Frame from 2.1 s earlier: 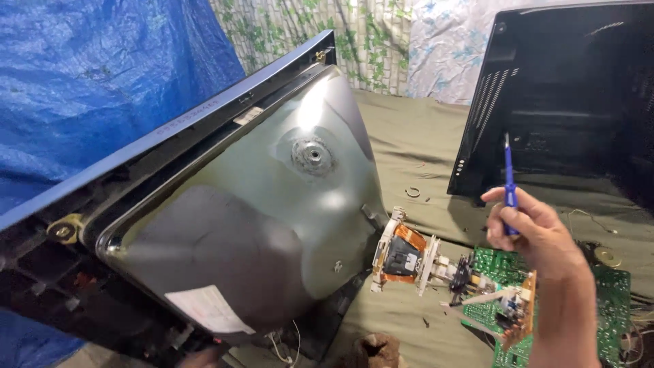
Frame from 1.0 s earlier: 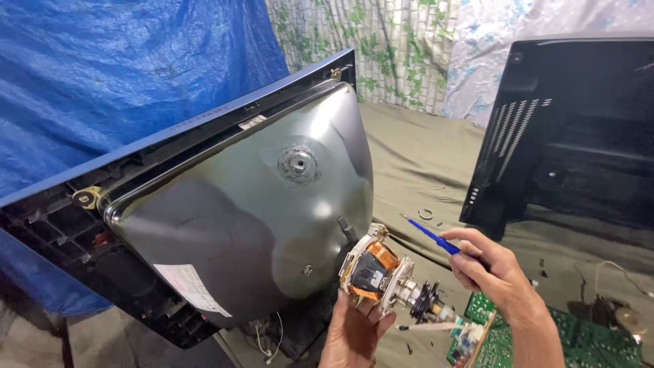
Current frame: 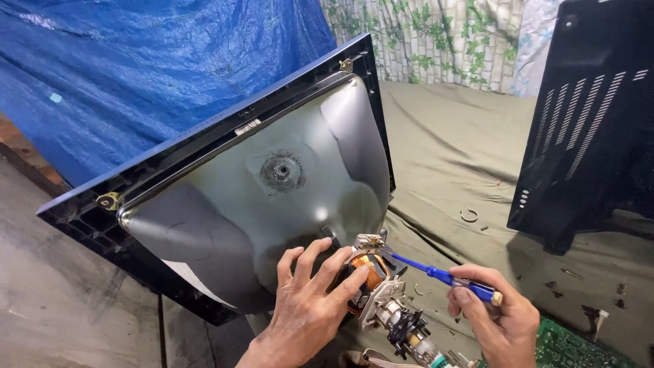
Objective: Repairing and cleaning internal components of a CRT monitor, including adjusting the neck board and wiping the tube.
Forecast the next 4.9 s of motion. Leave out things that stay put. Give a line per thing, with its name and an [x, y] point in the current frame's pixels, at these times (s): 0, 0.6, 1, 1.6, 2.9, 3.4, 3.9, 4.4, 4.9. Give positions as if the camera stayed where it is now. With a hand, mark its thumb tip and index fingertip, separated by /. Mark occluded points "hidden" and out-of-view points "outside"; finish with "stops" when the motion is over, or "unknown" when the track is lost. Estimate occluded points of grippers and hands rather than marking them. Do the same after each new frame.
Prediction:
blue screwdriver: [439, 275] [434, 273] [426, 277] [421, 281] [419, 285] [421, 284] [455, 273] [439, 282] [438, 275]
left hand: [340, 284]/[362, 271] [344, 284]/[364, 273] [343, 283]/[362, 272] [340, 285]/[359, 272] [340, 283]/[360, 271] [340, 280]/[363, 270] [341, 282]/[368, 269] [354, 274]/[367, 267] [359, 267]/[364, 262]
right hand: [459, 288]/[453, 273] [454, 289]/[445, 270] [443, 291]/[435, 275] [435, 298]/[428, 285] [429, 296]/[428, 282] [430, 298]/[426, 286] [470, 288]/[460, 277] [455, 291]/[446, 283] [450, 283]/[440, 279]

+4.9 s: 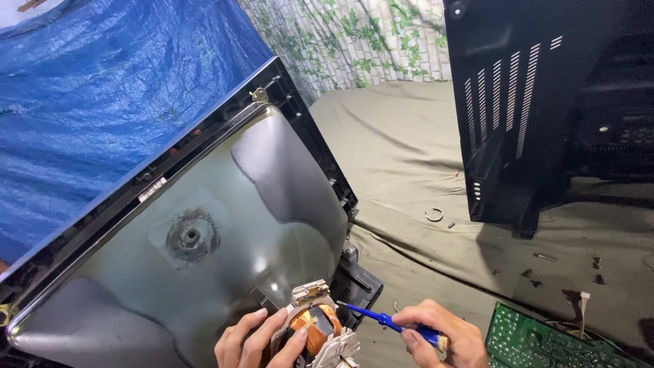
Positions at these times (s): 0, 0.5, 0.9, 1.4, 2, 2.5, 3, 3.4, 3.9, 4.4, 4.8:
blue screwdriver: [388, 321] [384, 329] [385, 333] [388, 358] outside outside outside outside outside outside outside
left hand: [299, 333]/[302, 327] [290, 346]/[304, 331] [275, 357]/[303, 337] outside/[283, 362] outside outside outside outside outside outside outside
right hand: [402, 329]/[392, 325] [400, 338]/[389, 330] [402, 342]/[389, 335] [399, 362]/[390, 354] outside outside outside outside outside outside outside

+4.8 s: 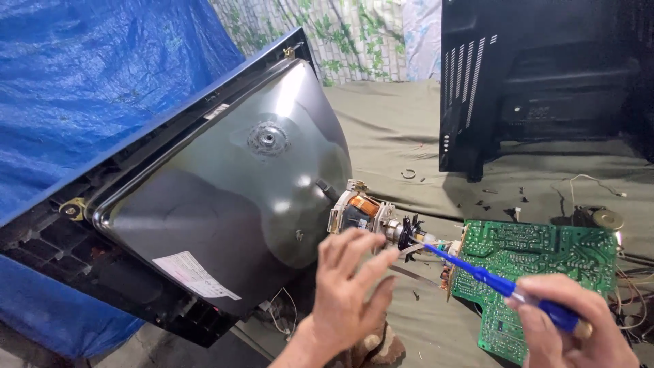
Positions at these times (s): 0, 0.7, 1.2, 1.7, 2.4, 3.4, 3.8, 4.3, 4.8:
blue screwdriver: [493, 281] [442, 230] [441, 225] [435, 224] [443, 228] [440, 229] [440, 236] [457, 239] [561, 283]
left hand: [394, 276]/[393, 252] [380, 242]/[373, 213] [385, 241]/[381, 212] [385, 240]/[380, 211] [386, 239]/[383, 210] [385, 239]/[382, 209] [381, 239]/[378, 210] [377, 241]/[373, 212] [368, 263]/[361, 237]
right hand: [520, 301]/[522, 284] [456, 236]/[456, 227] [454, 232]/[454, 226] [448, 232]/[446, 225] [464, 234]/[459, 229] [455, 236]/[451, 228] [454, 234]/[452, 230] [485, 244]/[478, 236] [563, 322]/[565, 300]

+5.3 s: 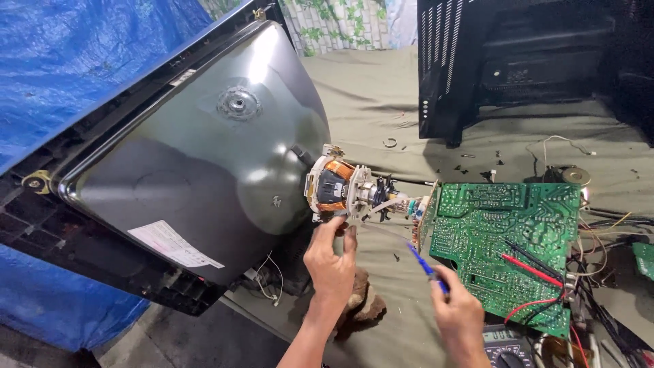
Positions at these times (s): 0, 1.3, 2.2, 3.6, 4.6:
blue screwdriver: [428, 269] [402, 282] stops
brown cleaning rag: [358, 305] [306, 286] [274, 171] [287, 206] [267, 209]
left hand: [349, 230]/[345, 220] [299, 288]/[289, 263] [306, 171]/[302, 167] [299, 204]/[304, 190] [259, 202]/[265, 193]
right hand: [435, 285]/[434, 269] [325, 317]/[318, 286] [393, 224]/[391, 204] [399, 210]/[406, 187] [387, 215]/[411, 184]

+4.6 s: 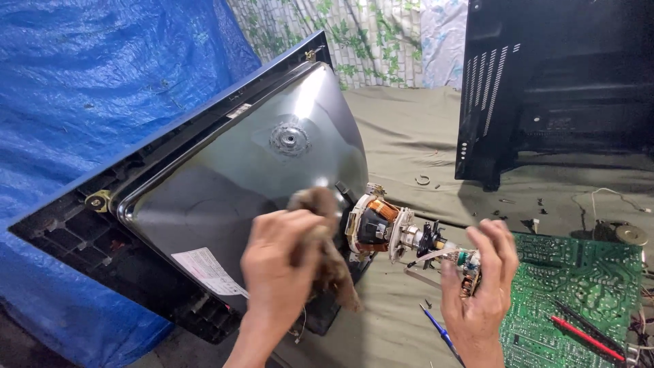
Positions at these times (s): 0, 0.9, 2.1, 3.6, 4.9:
brown cleaning rag: [321, 245] [353, 299] [374, 297] [458, 228] [430, 200]
left hand: [315, 238]/[322, 230] [348, 222]/[352, 209] [364, 208]/[371, 196] [347, 220]/[361, 206] [389, 236]/[384, 212]
right hand: [449, 264]/[476, 234] [363, 292]/[374, 255] [376, 278]/[385, 292] [458, 261]/[455, 227] [425, 201]/[414, 183]

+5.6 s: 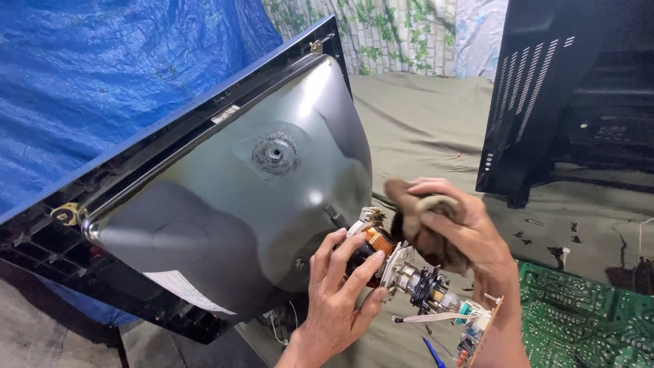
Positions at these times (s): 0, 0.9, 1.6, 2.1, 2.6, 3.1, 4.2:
blue screwdriver: [437, 358] [437, 358] [437, 358] [437, 358] [437, 358] [437, 358] [431, 340]
brown cleaning rag: [427, 223] [401, 223] [433, 223] [387, 320] [380, 335] [367, 365] outside
left hand: [380, 286]/[379, 255] [361, 267]/[363, 240] [342, 281]/[341, 256] [325, 301]/[325, 277] [333, 306]/[331, 279] outside/[342, 324] outside/[353, 357]
right hand: [422, 215]/[411, 197] [387, 214]/[373, 198] [431, 202]/[427, 190] [403, 288]/[403, 285] [386, 294]/[383, 297] [364, 328]/[360, 319] [433, 349]/[437, 342]

